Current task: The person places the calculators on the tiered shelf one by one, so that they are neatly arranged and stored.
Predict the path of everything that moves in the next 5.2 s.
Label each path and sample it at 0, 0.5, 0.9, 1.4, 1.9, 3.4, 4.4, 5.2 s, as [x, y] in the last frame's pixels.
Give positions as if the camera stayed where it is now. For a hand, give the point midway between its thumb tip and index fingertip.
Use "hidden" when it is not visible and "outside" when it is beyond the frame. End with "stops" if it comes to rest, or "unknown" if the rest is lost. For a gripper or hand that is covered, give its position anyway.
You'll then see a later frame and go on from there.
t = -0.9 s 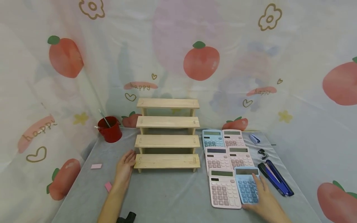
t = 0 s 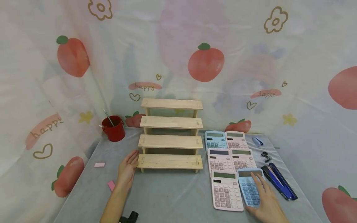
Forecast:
blue calculator: [253, 187] [252, 179] [251, 161] [229, 134] [203, 112] [160, 100] stops
right hand: [250, 192] [252, 183] [249, 164] [228, 137] [201, 115] [158, 102] [204, 141] [221, 186]

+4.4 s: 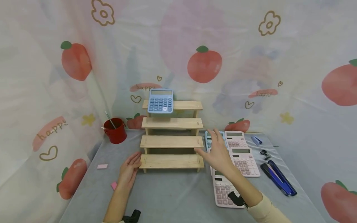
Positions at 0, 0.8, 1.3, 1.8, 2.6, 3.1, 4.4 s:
pink calculator: [226, 188] [227, 188] [226, 187] [227, 185] [222, 143] [205, 114] [186, 100]
right hand: [203, 139] [221, 184] [221, 186] [223, 184] [219, 141] [202, 112] [182, 97]

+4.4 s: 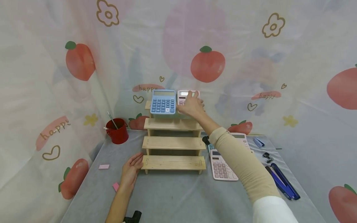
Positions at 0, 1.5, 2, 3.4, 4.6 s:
pink calculator: [247, 165] [247, 165] [247, 165] [245, 164] [241, 146]
right hand: [185, 98] [239, 139] [249, 167] [247, 166] [241, 149]

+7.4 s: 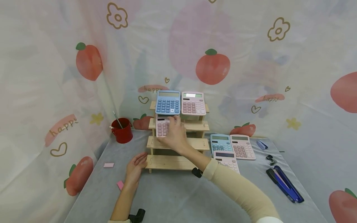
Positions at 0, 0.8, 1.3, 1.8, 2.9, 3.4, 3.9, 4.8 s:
pink calculator: [226, 164] [226, 164] [226, 164] [226, 164] [226, 165] [227, 165] [228, 161] [220, 140]
right hand: [163, 129] [159, 127] [180, 133] [214, 146] [222, 169] [223, 168] [225, 163] [216, 144]

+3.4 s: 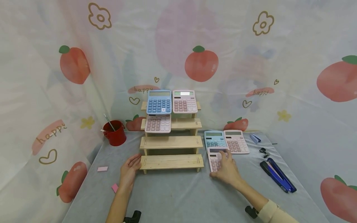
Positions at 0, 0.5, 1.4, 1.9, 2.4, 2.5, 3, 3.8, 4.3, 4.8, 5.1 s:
pink calculator: [220, 161] [221, 157] [211, 137] [199, 133] [189, 132] [188, 131] [185, 126] [184, 124] stops
right hand: [217, 164] [219, 159] [208, 141] [196, 138] [186, 135] [185, 134] [180, 128] [178, 125] [192, 128] [216, 134] [226, 138]

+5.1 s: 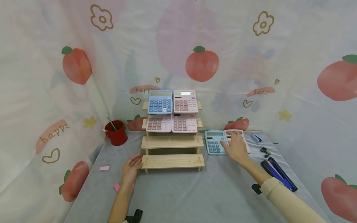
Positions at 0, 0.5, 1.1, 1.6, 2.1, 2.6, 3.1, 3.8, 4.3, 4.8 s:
pink calculator: [237, 142] [237, 142] [236, 141] [237, 141] [237, 141] [237, 140] [234, 139] [215, 143] [193, 150] [172, 154]
right hand: [227, 138] [237, 147] [238, 145] [237, 145] [238, 145] [240, 145] [237, 145] [220, 152] [198, 161] [176, 164]

